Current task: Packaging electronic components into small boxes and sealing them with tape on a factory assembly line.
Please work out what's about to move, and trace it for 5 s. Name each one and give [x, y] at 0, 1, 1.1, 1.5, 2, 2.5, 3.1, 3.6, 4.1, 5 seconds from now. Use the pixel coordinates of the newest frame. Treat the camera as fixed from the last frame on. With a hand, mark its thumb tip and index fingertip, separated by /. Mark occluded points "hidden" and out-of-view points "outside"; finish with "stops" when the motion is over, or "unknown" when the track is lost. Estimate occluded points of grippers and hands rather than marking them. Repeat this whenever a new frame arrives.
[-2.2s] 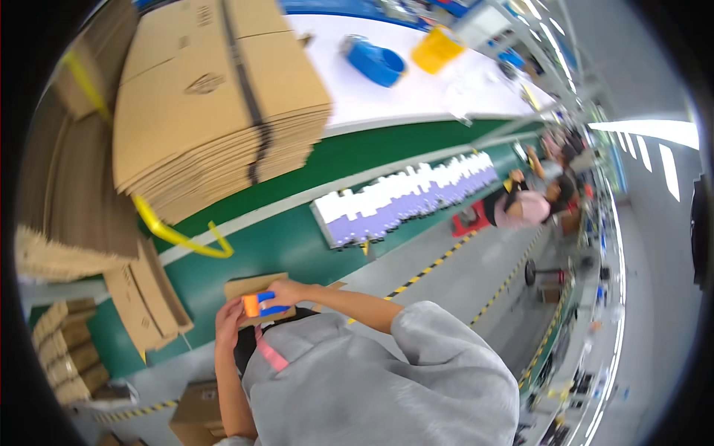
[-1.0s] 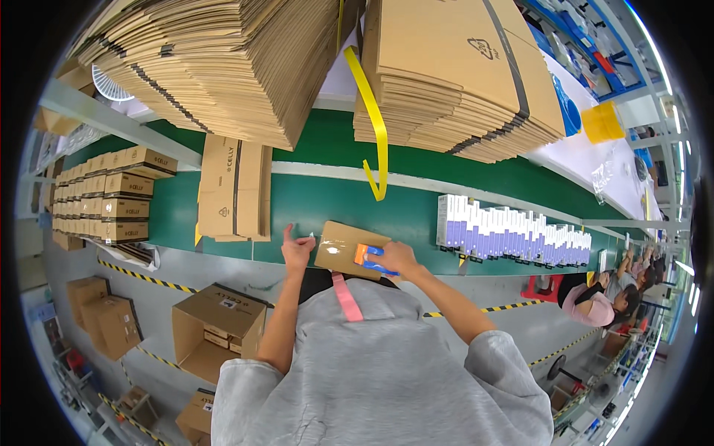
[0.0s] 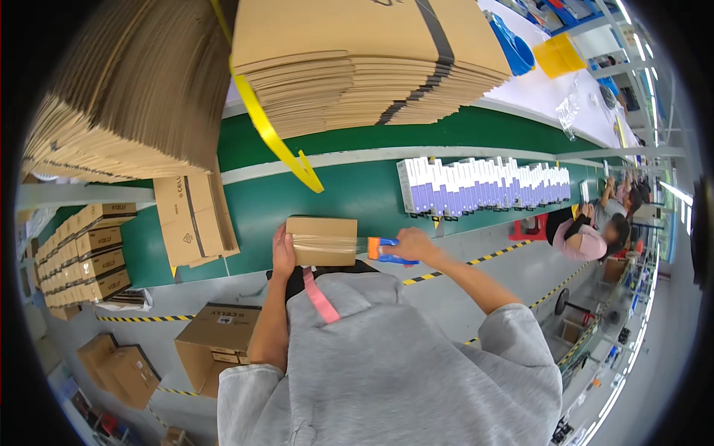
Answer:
orange and blue tape dispenser: [388, 250] [335, 234] [315, 236] [313, 247] [280, 267] [261, 260] [269, 227] stops
small brown cardboard box: [322, 241] [266, 245] [264, 231] [198, 266] [104, 246] [109, 234] stops
left hand: [288, 234]/[288, 222] [235, 236]/[236, 229] [290, 238]/[241, 218] [213, 284]/[170, 250] [110, 259]/[100, 229] [157, 243]/[152, 232] [100, 206]/[98, 201] [103, 198]/[100, 184] [111, 181]/[108, 164] [107, 218]/[108, 189]
right hand: [380, 252]/[398, 250] [331, 237]/[341, 246] [319, 234]/[321, 247] [318, 239]/[317, 252] [288, 261]/[288, 271] [270, 259]/[271, 265] [272, 247]/[281, 238] [237, 318]/[245, 314] [204, 322]/[208, 322] [117, 237]/[139, 222]

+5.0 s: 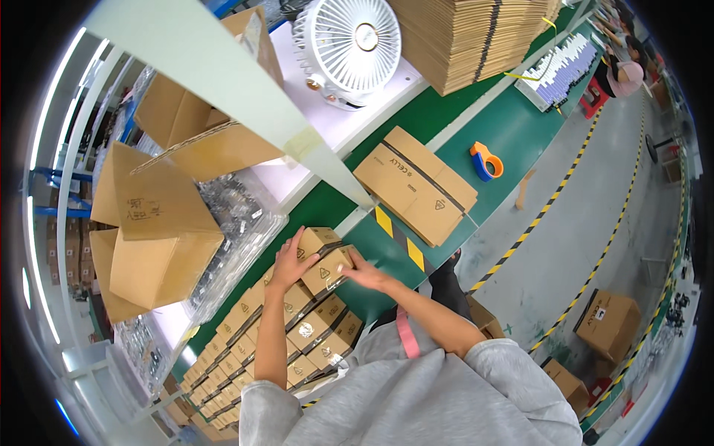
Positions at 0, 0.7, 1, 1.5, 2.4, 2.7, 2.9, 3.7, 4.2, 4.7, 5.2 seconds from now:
orange and blue tape dispenser: [486, 162] [486, 162] [486, 162] [486, 162] [486, 162] [486, 162] [486, 162] [486, 162] [486, 162] [465, 150] [532, 147]
small brown cardboard box: [415, 185] [411, 184] [410, 184] [420, 194] [517, 126] [515, 128] [514, 137] [523, 143] [526, 147] [525, 149] [525, 142]
left hand: [316, 257]/[300, 228] [394, 258]/[389, 245] [430, 235]/[411, 228] [442, 231]/[419, 240] [533, 155]/[515, 145] [517, 147]/[508, 152] [501, 142]/[499, 155] [506, 139]/[494, 137] [505, 143]/[492, 139] [504, 146]/[489, 143] [502, 142]/[494, 141]
right hand: [339, 270]/[353, 246] [457, 196]/[468, 179] [451, 208]/[456, 193] [470, 203]/[465, 183] [517, 111]/[517, 114] [520, 110]/[517, 109] [532, 126]/[525, 114] [531, 153]/[522, 133] [495, 152]/[491, 149] [464, 153]/[463, 154] [536, 143]/[532, 142]

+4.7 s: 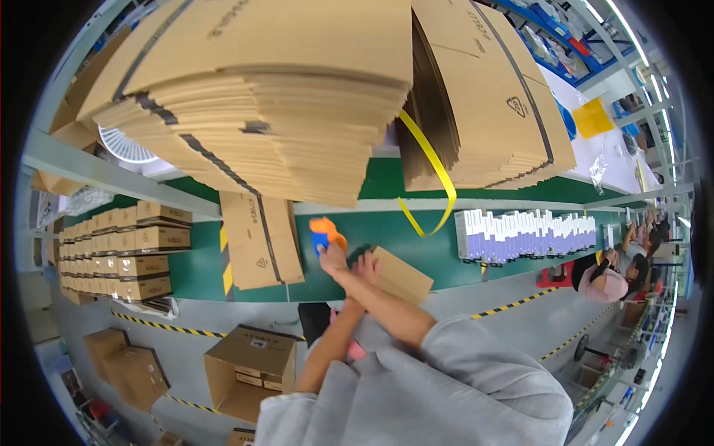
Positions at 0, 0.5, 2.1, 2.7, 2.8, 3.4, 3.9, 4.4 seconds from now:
orange and blue tape dispenser: [327, 236] [398, 285] [397, 278] [463, 315] [459, 315] [432, 299] [398, 239] [398, 239]
small brown cardboard box: [397, 279] [395, 275] [397, 270] [398, 274] [395, 274] [385, 272] [338, 271] [340, 270]
left hand: [377, 260]/[366, 247] [366, 258]/[362, 250] [377, 249]/[369, 244] [379, 246]/[375, 242] [377, 246]/[374, 242] [361, 245]/[363, 247] [342, 285]/[340, 269] [375, 291]/[368, 280]
right hand: [313, 239]/[321, 237] [399, 286]/[401, 280] [396, 275]/[410, 280] [458, 311]/[469, 324] [456, 312]/[468, 324] [416, 296]/[420, 302] [426, 251]/[447, 235] [455, 236]/[487, 226]

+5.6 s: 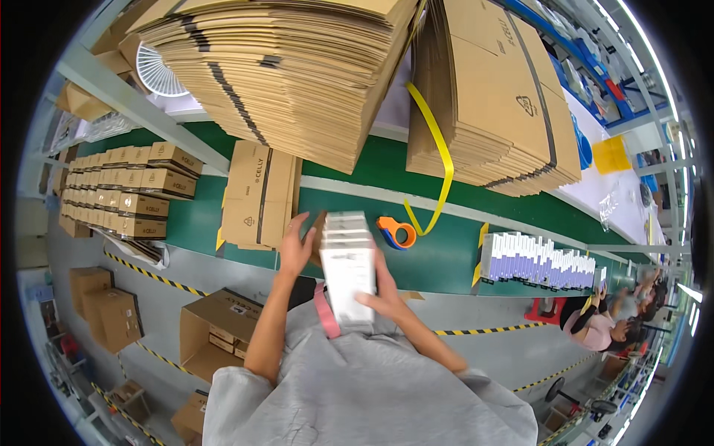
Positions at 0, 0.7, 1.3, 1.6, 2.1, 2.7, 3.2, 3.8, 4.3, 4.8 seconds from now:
orange and blue tape dispenser: [397, 233] [397, 233] [397, 233] [397, 233] [397, 233] [399, 227] [353, 264] stops
small brown cardboard box: [320, 243] [343, 250] [345, 255] [341, 254] [342, 253] [351, 256] [347, 255] [344, 255] [342, 255] [350, 257]
bunch of white and purple product packs: [348, 265] [340, 246] [342, 252] [349, 255] [347, 243] hidden hidden hidden hidden hidden
left hand: [310, 228]/[307, 216] [307, 238]/[308, 230] [320, 271]/[311, 243] [330, 278]/[322, 266] [330, 250]/[306, 231] [330, 249]/[324, 232] [320, 243]/[314, 228] [319, 245]/[315, 234] [317, 242]/[304, 223] [323, 242]/[320, 233]
right hand: [355, 295]/[367, 241] [352, 271]/[344, 249] [391, 259]/[387, 265] [374, 255]/[377, 254] [364, 243]/[364, 230] [393, 234]/[403, 229] [354, 264]/[359, 257] [352, 265]/[358, 258] [344, 261]/[363, 263] [345, 261]/[365, 265]

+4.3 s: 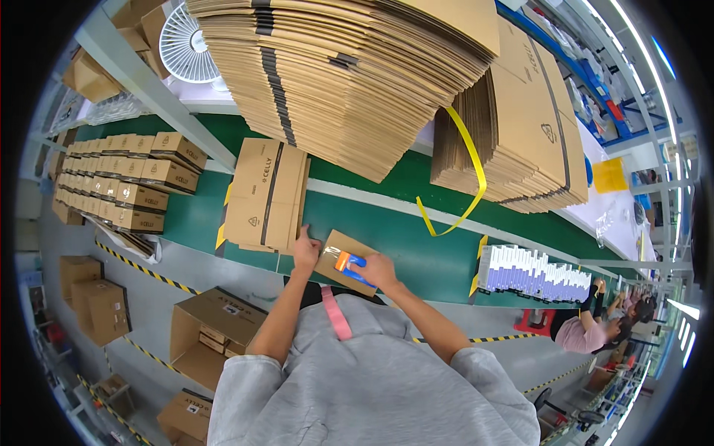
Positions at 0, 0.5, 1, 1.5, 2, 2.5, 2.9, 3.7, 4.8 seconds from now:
orange and blue tape dispenser: [354, 266] [354, 270] [408, 293] [380, 279] [372, 274] [379, 265] [346, 274] [329, 290] [292, 241]
small brown cardboard box: [346, 261] [353, 263] [348, 264] [343, 264] [339, 256] [320, 255] [159, 220] [164, 204] [164, 204]
left hand: [320, 246]/[307, 226] [326, 247]/[323, 237] [324, 248]/[325, 240] [319, 247]/[318, 241] [316, 230]/[314, 226] [313, 271]/[308, 230] [147, 231]/[153, 202] [195, 230]/[196, 206] [275, 228]/[256, 217]
right hand: [348, 267]/[366, 270] [349, 267]/[368, 272] [406, 294]/[422, 298] [377, 280]/[386, 285] [375, 269]/[367, 276] [384, 264]/[372, 269] [349, 273]/[340, 277] [330, 289]/[322, 291] [299, 241]/[282, 241]

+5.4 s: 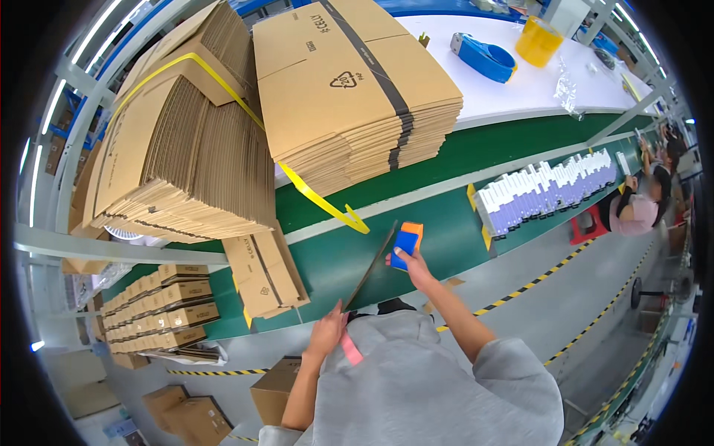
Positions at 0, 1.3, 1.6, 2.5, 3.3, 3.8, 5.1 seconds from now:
orange and blue tape dispenser: [406, 245] [410, 254] [421, 253] [393, 212] [391, 268] stops
small brown cardboard box: [371, 265] [367, 268] [375, 269] [385, 258] [377, 262] stops
left hand: [342, 317]/[339, 303] [339, 270]/[328, 262] [355, 281]/[345, 264] [358, 242]/[351, 239] [348, 255]/[348, 250] [359, 260]/[362, 256] [341, 259]/[327, 246]
right hand: [396, 248]/[394, 247] [403, 279]/[412, 266] [407, 269]/[411, 265] [392, 229]/[396, 225] [392, 270]/[396, 273] [391, 273]/[396, 275] [385, 268]/[403, 271]

